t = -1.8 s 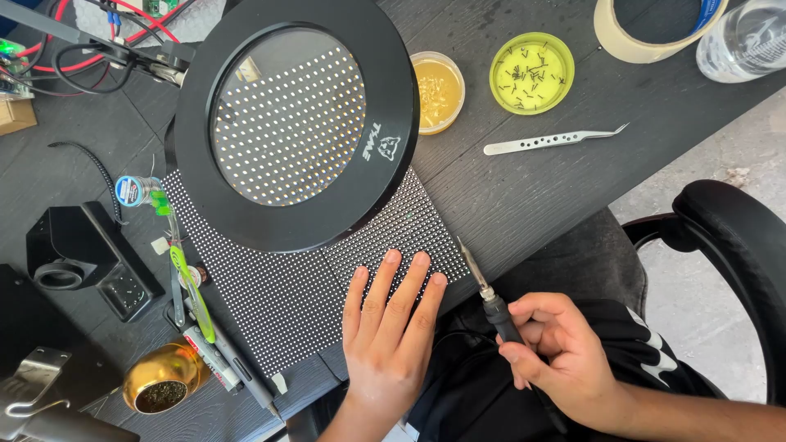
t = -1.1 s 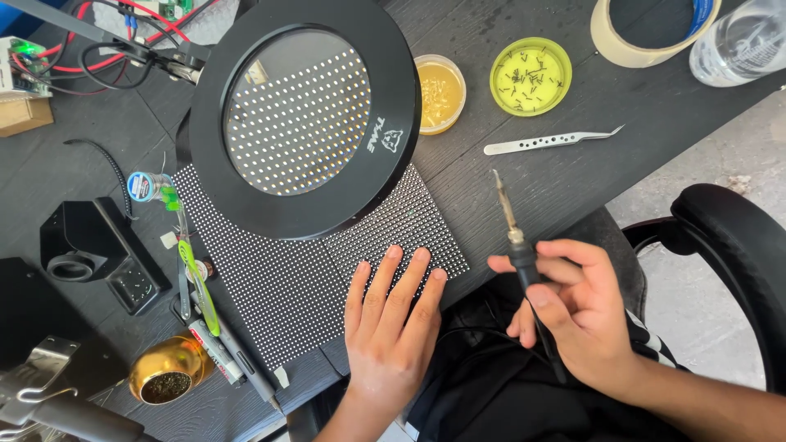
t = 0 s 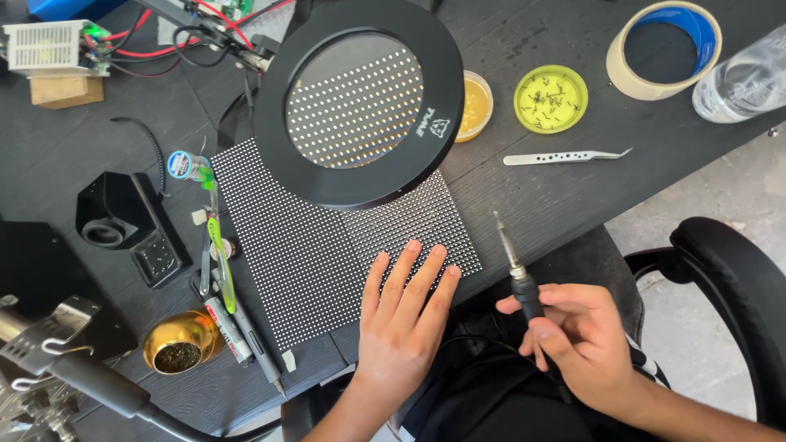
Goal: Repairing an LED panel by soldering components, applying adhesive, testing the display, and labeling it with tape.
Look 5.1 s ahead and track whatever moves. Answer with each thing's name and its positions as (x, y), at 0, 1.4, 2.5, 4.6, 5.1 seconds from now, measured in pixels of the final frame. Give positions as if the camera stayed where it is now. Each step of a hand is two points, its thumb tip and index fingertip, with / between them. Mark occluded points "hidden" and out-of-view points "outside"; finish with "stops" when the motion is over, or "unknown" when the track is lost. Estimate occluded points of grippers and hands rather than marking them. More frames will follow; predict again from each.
black soldering iron: (529, 298) (47, 309) (106, 249) stops
left hand: (438, 290)/(455, 270) outside (202, 357)/(175, 350) unknown
right hand: (542, 323)/(547, 299) (489, 354)/(478, 339) (466, 441)/outside outside unknown

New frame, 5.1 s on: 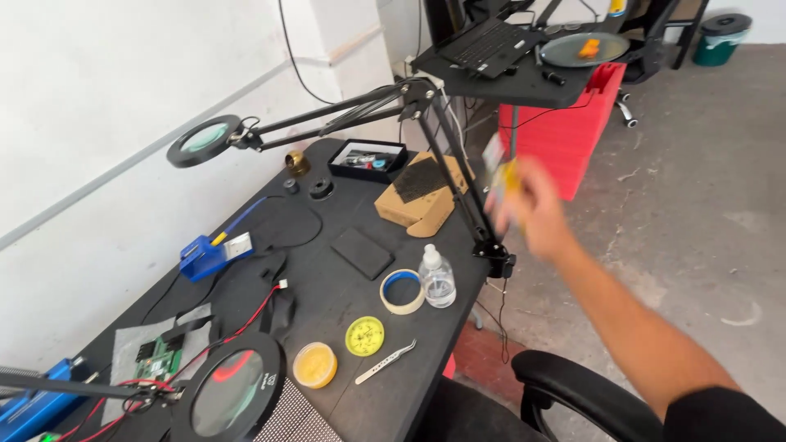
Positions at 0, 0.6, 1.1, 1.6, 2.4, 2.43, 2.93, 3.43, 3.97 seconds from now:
yellow adhesive tube: (511, 187) (443, 431) (422, 384) (423, 387) (428, 387) (428, 387) (432, 382) (409, 412) outside
small white tube cap: hidden hidden (390, 407) (388, 399) (384, 400) (384, 400) (370, 388) stops
right hand: (505, 192)/(504, 170) (452, 439)/outside (414, 401)/(405, 402) (410, 416)/(398, 383) (421, 413)/(413, 379) (422, 412)/(413, 378) (423, 410)/(415, 376) (412, 416)/(401, 405) outside

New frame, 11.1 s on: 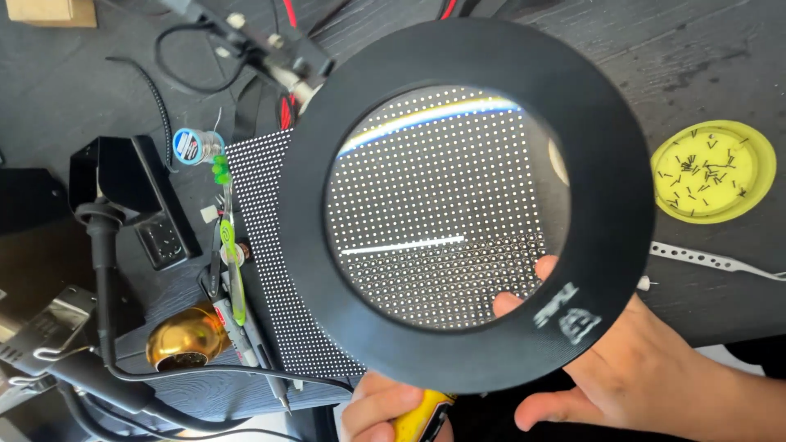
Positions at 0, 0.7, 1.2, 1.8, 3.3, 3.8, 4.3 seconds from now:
yellow adhesive tube: (420, 420) (413, 435) (408, 436) outside outside stops
left hand: (404, 421)/(385, 423) (432, 440)/outside outside outside outside outside outside
right hand: (519, 420)/(514, 302) (560, 385)/(576, 347) (563, 441)/(559, 347) (603, 390)/(624, 309) (543, 390)/(542, 349) stops

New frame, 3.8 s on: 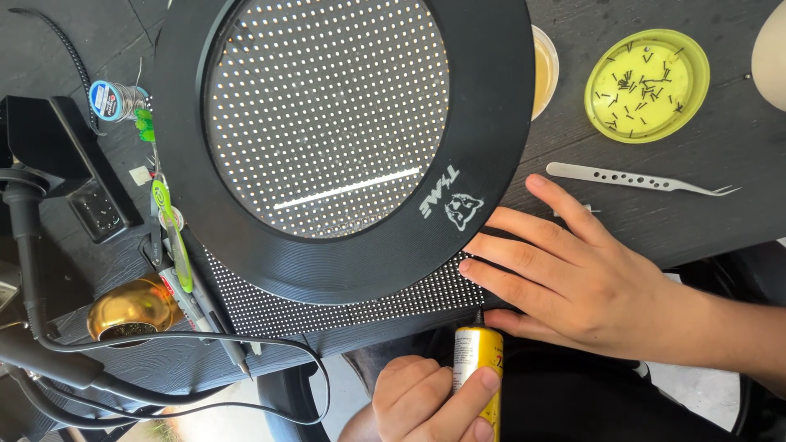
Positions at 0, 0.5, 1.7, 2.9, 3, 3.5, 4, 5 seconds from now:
yellow adhesive tube: (479, 393) (480, 394) (685, 408) (615, 342) (613, 341) (608, 340) stops
left hand: (477, 421)/(484, 378) (479, 421)/(486, 378) (521, 441)/(516, 441) (440, 312)/(413, 339) stops
right hand: (474, 309)/(466, 262) (475, 309)/(465, 261) (631, 435)/(630, 357) (548, 369)/(555, 294) (546, 370)/(553, 295) (539, 369)/(550, 293) stops

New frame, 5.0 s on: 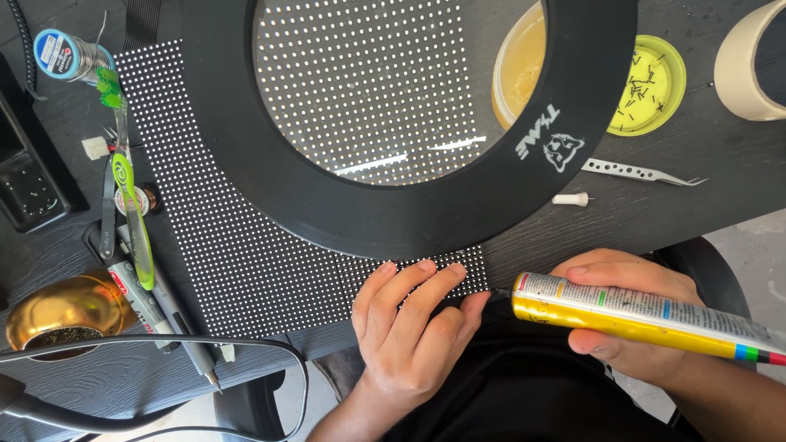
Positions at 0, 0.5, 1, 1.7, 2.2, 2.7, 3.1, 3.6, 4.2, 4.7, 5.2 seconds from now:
yellow adhesive tube: (639, 317) (640, 319) (639, 322) (650, 318) (692, 290) (758, 265) outside outside outside outside outside
small white tube cap: (571, 199) (571, 199) (571, 199) (571, 199) (571, 199) (571, 199) (569, 199) (652, 305) (673, 316) (672, 312) (700, 330)
left hand: (483, 291)/(452, 326) (484, 295)/(452, 331) (483, 294)/(451, 331) (484, 295)/(452, 333) (509, 300)/(461, 339) (517, 324)/(496, 323) (624, 249)/(677, 227) outside outside outside outside
right hand: (577, 350)/(572, 276) (576, 354)/(571, 279) (579, 358)/(571, 284) (585, 350)/(583, 279) (661, 329)/(629, 253) outside/(671, 245) outside/(730, 240) outside/(757, 248) outside/(755, 250) outside/(752, 248) outside/(770, 282)

